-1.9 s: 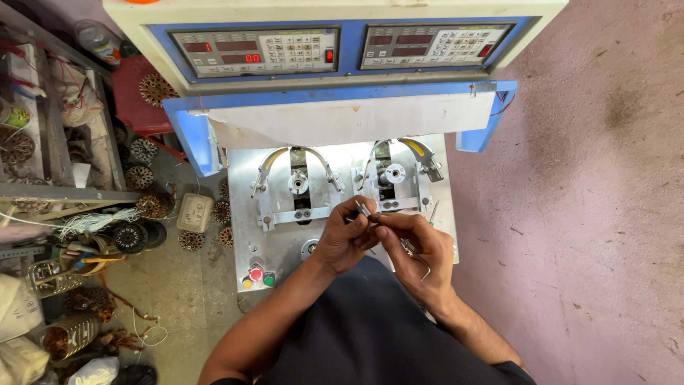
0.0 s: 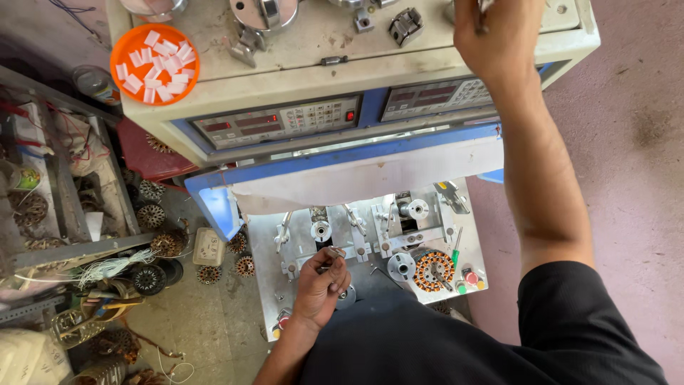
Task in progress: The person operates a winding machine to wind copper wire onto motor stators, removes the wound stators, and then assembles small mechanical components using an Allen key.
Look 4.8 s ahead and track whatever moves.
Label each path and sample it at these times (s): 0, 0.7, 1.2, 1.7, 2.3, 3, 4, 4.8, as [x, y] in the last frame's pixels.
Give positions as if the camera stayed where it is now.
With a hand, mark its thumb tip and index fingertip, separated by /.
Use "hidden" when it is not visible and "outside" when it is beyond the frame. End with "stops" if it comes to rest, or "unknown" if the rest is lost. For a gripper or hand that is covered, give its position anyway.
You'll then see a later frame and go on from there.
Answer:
L-shaped Allen key: [482, 17] [419, 290] [395, 304] [388, 309] [383, 298] [373, 309] [358, 314] [360, 342]
small flat metal bracket: [338, 252] [345, 294] [353, 299] [353, 293] hidden hidden [352, 282] [349, 282]
small metal block with hole: [322, 268] [329, 306] hidden hidden [334, 304] stops
left hand: [339, 262]/[340, 260] [352, 303]/[348, 300] [357, 305]/[355, 304] [348, 288]/[354, 295] [344, 284]/[349, 283] [343, 283]/[346, 290] [338, 279]/[346, 279] [335, 278]/[345, 280]
right hand: outside/[471, 12] [381, 287]/[383, 279] [366, 301]/[366, 294] [365, 300]/[364, 298] [353, 291]/[358, 287] [356, 292]/[356, 290] [345, 324]/[338, 309] [357, 309]/[330, 301]

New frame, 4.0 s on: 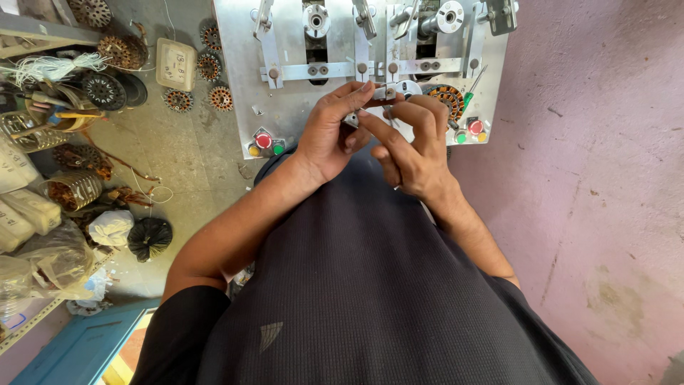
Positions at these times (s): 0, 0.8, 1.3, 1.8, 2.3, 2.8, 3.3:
L-shaped Allen key: [392, 124] [383, 166] [425, 156] [412, 122] [413, 127] [414, 132] [412, 150]
small flat metal bracket: [383, 93] [381, 89] [381, 94] [385, 94] [388, 99] [383, 96] [393, 104]
left hand: [365, 85]/[375, 90] [363, 79]/[373, 88] [363, 86]/[370, 96] [365, 91]/[375, 101] [368, 91]/[376, 103] [363, 85]/[374, 101] [376, 92]/[385, 109]
right hand: [371, 136]/[367, 113] [383, 129]/[353, 111] [397, 106]/[400, 103] [394, 96]/[402, 89] [407, 95]/[408, 78] [392, 107]/[397, 100] [399, 107]/[410, 105]

